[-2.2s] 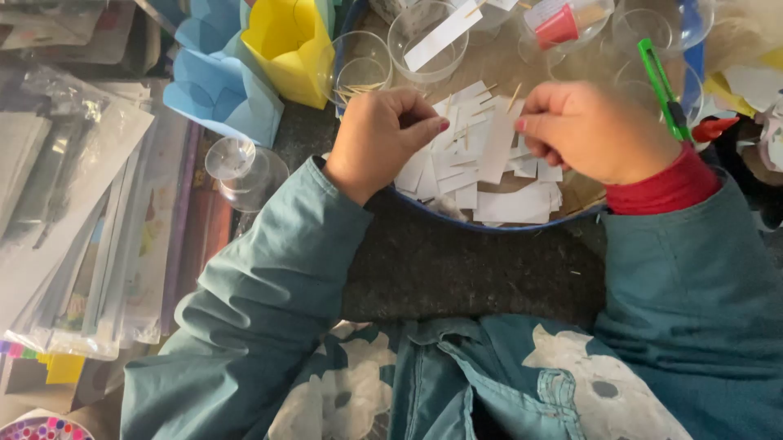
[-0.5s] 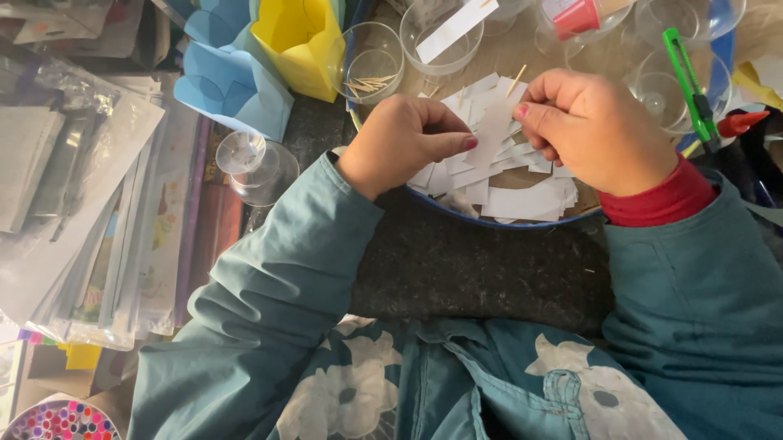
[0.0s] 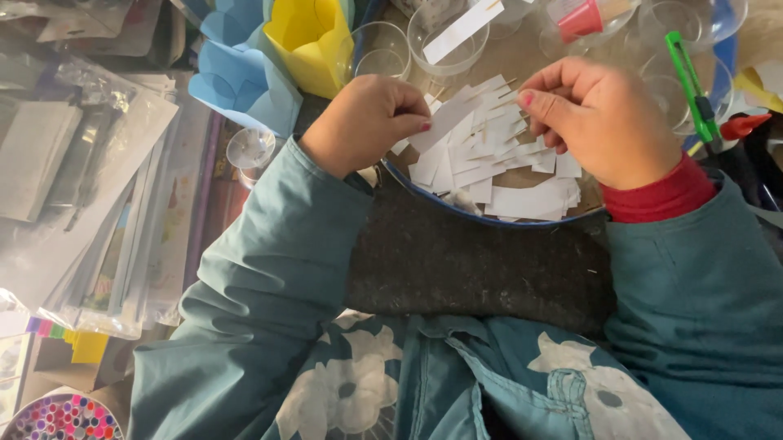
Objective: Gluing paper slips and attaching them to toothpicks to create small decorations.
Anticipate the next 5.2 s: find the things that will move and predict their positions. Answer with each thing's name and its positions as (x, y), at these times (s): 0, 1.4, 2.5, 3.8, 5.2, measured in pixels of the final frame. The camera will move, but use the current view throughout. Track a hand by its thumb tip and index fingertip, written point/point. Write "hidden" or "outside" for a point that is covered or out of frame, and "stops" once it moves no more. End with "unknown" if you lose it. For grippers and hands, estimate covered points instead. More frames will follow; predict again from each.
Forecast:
white paper slip on a toothpick: (440, 123) (425, 125) stops
white paper slip on a toothpick: hidden hidden (464, 159) (464, 159) (478, 171)
left hand: (424, 126)/(422, 123) (404, 144)/(399, 146) (437, 168)/(435, 171) (437, 171)/(435, 171) (446, 180)/(446, 180)
right hand: (531, 101)/(523, 100) (530, 109)/(528, 107) (518, 139)/(493, 113) (511, 129)/(498, 93) (514, 121)/(503, 125)

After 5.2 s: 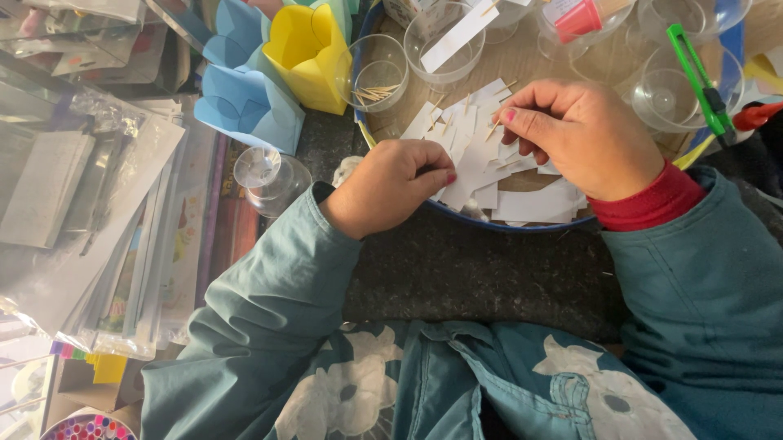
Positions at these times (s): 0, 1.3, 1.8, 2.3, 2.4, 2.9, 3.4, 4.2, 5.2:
white paper slip on a toothpick: (469, 170) (411, 129) (411, 129) (411, 129) (411, 129) (411, 129) (411, 129) (411, 129) hidden
left hand: (445, 180)/(445, 180) (395, 143)/(390, 153) (394, 149)/(390, 152) (401, 149)/(393, 153) (400, 148)/(395, 151) (369, 120)/(361, 120) (434, 133)/(409, 140) (437, 149)/(421, 156) (431, 152)/(418, 165)
right hand: (510, 118)/(499, 123) (515, 119)/(503, 109) (514, 120)/(503, 113) (515, 123)/(504, 116) (515, 123)/(505, 116) (518, 120)/(510, 113) (556, 81)/(576, 89) outside outside

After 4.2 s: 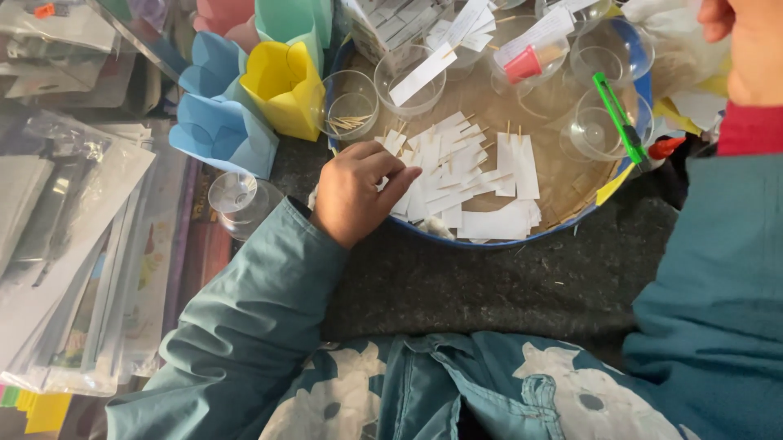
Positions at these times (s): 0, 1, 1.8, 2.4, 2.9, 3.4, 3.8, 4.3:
white paper slip with printed text: hidden outside (496, 122) (449, 147) (446, 144) (442, 136) (421, 162) (404, 176)
left hand: (414, 171)/(398, 177) (409, 174)/(397, 185) (421, 189)/(422, 175) (408, 172)/(413, 175) (402, 167)/(407, 167) (403, 170)/(414, 173) (388, 155)/(415, 162) (393, 162)/(418, 150)
right hand: outside outside (533, 96)/(534, 97) (492, 124)/(489, 130) (486, 135)/(483, 134) (485, 134)/(486, 134) (445, 174)/(450, 171) (438, 200)/(450, 175)

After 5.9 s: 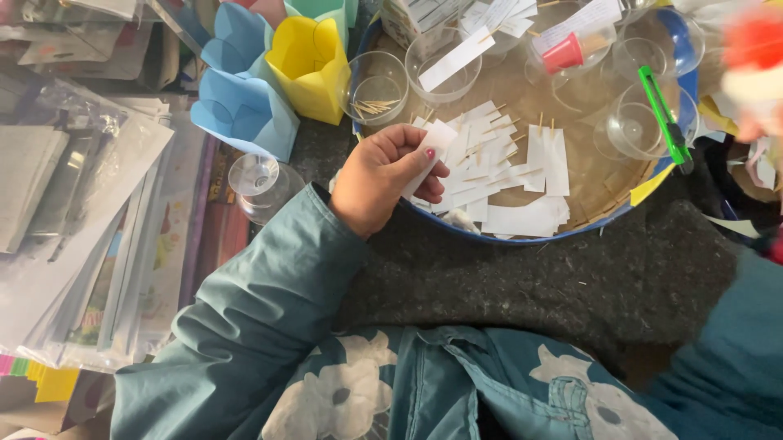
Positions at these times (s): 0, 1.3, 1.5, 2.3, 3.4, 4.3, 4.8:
white paper slip with printed text: (427, 154) (435, 148) (436, 148) (438, 146) (427, 143) (438, 138) (435, 141)
white glue bottle with red nozzle: (756, 76) (513, 113) (507, 118) (513, 116) hidden (695, 162) hidden
left hand: (429, 152)/(436, 146) (437, 162)/(446, 143) (438, 162)/(446, 144) (437, 162)/(445, 143) (428, 150)/(435, 135) (436, 151)/(443, 132) (437, 154)/(436, 128)
right hand: (734, 110)/(752, 20) (485, 124)/(508, 97) (481, 130)/(504, 100) (482, 127)/(505, 100) outside/(763, 84) (672, 180)/(725, 137) (638, 153)/(652, 127)

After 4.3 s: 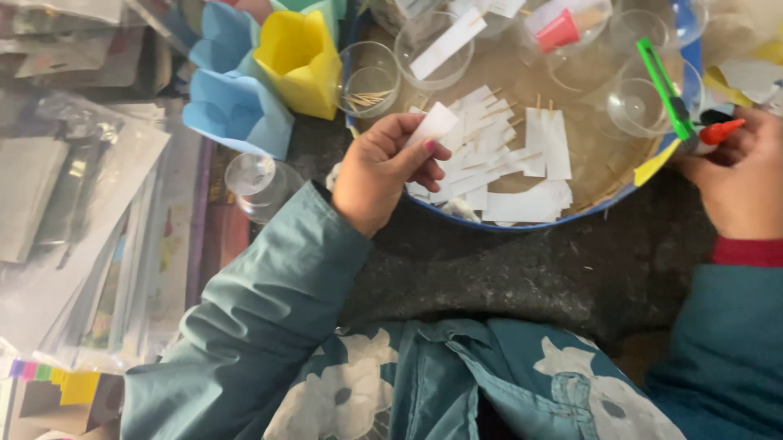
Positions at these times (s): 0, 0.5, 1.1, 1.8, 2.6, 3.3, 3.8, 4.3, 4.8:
white paper slip with printed text: (428, 132) (425, 135) (432, 132) (436, 139) (436, 139) (438, 146) (445, 142) (454, 157) (454, 164)
white glue bottle with red nozzle: (702, 141) hidden hidden hidden hidden hidden hidden (727, 128) (727, 128)
wooden toothpick: hidden hidden hidden hidden hidden (535, 100) (520, 108) (493, 141) (487, 149)
left hand: (426, 145)/(433, 126) (428, 148)/(427, 122) (431, 150)/(429, 119) (439, 154)/(439, 122) (438, 154)/(442, 133) (445, 161)/(449, 140) (447, 158)/(454, 138) (457, 172)/(464, 160) (456, 180)/(466, 164)
right hand: (678, 160)/(732, 112) (631, 135)/(643, 107) (352, 80)/(360, 71) (366, 78)/(373, 81) (533, 72)/(520, 64) (557, 92)/(557, 89) (542, 104)/(542, 93) (514, 145)/(511, 118) (509, 153)/(507, 126)

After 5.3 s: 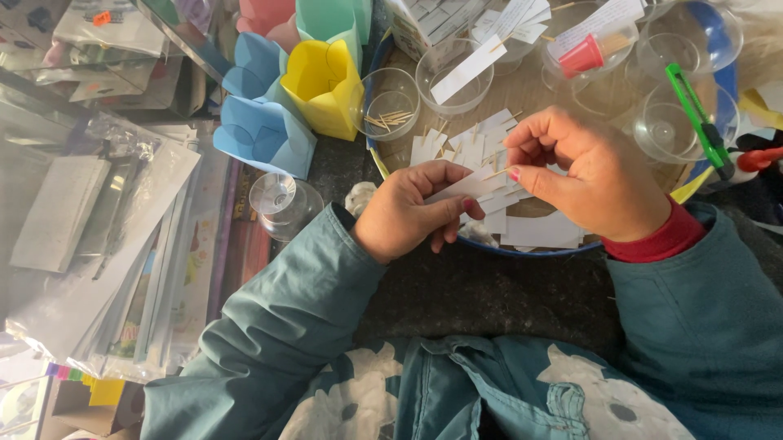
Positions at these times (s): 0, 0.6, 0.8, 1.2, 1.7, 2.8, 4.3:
white paper slip with printed text: (462, 188) (463, 189) (464, 189) (465, 182) (460, 174) (537, 119) (523, 89)
wooden toothpick: (495, 175) (498, 177) (498, 176) (494, 168) (488, 153) (595, 97) (563, 75)
left hand: (465, 205)/(478, 188) (464, 208)/(479, 185) (465, 207)/(479, 182) (462, 197)/(474, 177) (459, 191)/(466, 161) (460, 190)/(470, 163) (459, 188)/(456, 187)
right hand: (518, 178)/(512, 149) (522, 181)/(512, 146) (523, 183)/(510, 141) (526, 174)/(517, 147) (520, 176)/(510, 170) (597, 114)/(588, 118) (566, 91)/(558, 89)

